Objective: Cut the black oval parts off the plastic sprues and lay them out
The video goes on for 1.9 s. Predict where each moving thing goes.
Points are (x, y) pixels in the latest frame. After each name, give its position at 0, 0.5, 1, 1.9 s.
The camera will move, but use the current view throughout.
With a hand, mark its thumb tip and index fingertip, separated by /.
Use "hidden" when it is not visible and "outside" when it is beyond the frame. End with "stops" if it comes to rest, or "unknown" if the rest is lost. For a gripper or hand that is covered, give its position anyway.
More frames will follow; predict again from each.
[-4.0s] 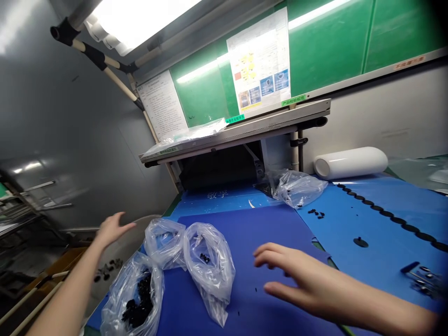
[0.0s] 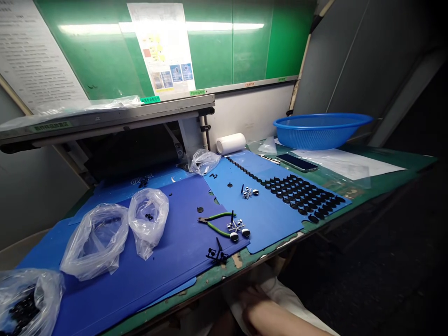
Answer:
black plastic sprue: (218, 254) (218, 254) (197, 213) (209, 195)
black plastic sprue: (237, 227) (237, 227) (236, 230) (214, 236)
right hand: outside/(251, 333) outside (235, 217)/(228, 211) (216, 212)/(212, 218)

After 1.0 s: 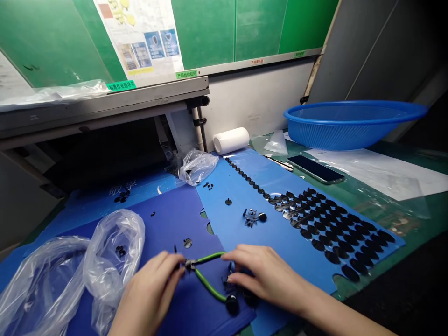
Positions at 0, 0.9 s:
black plastic sprue: (178, 260) (195, 235)
black plastic sprue: (233, 278) (202, 292)
left hand: (183, 273)/(190, 266) (200, 288)/(201, 267)
right hand: (231, 276)/(222, 261) (201, 275)/(196, 279)

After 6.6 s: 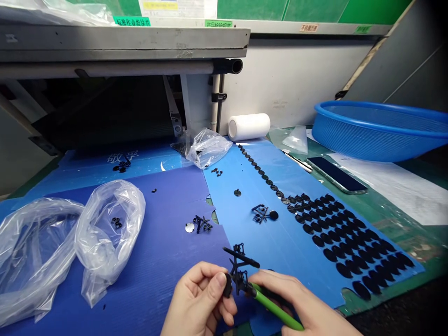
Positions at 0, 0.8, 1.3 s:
green-handled cutters: (268, 302) (278, 225) (276, 207)
black plastic sprue: (239, 267) (216, 240) (216, 240)
black oval part: (227, 285) (269, 271) (271, 248)
left hand: (229, 273)/(226, 278) (261, 262)/(267, 266) (266, 265)/(267, 269)
right hand: (302, 331)/(251, 301) (297, 247)/(278, 240) (280, 222)/(278, 210)

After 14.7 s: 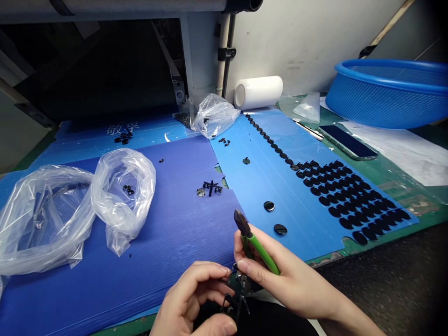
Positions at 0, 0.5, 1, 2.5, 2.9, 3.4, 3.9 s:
green-handled cutters: (254, 243) (255, 243) (257, 241) (266, 233) (271, 236) (271, 235) (249, 222)
black plastic sprue: (237, 293) (237, 294) (231, 287) (228, 253) (229, 255) (229, 256) (225, 263)
right hand: (240, 259)/(238, 257) (241, 260)/(238, 256) (241, 253)/(239, 251) (245, 241)/(243, 235) (247, 245)/(245, 237) (247, 244)/(246, 236) (237, 239)/(235, 235)

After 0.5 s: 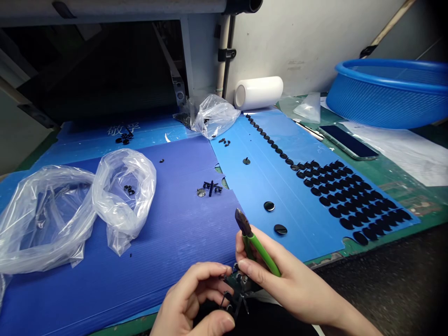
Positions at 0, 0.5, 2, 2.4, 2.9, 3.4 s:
green-handled cutters: (255, 243) (257, 240) (266, 233) (270, 235) (271, 235) (249, 222)
black plastic sprue: (237, 293) (230, 287) (227, 253) (228, 255) (229, 255) (225, 262)
right hand: (241, 260)/(238, 256) (240, 253)/(239, 251) (245, 241)/(243, 234) (247, 245)/(245, 236) (246, 244)/(246, 236) (237, 239)/(235, 235)

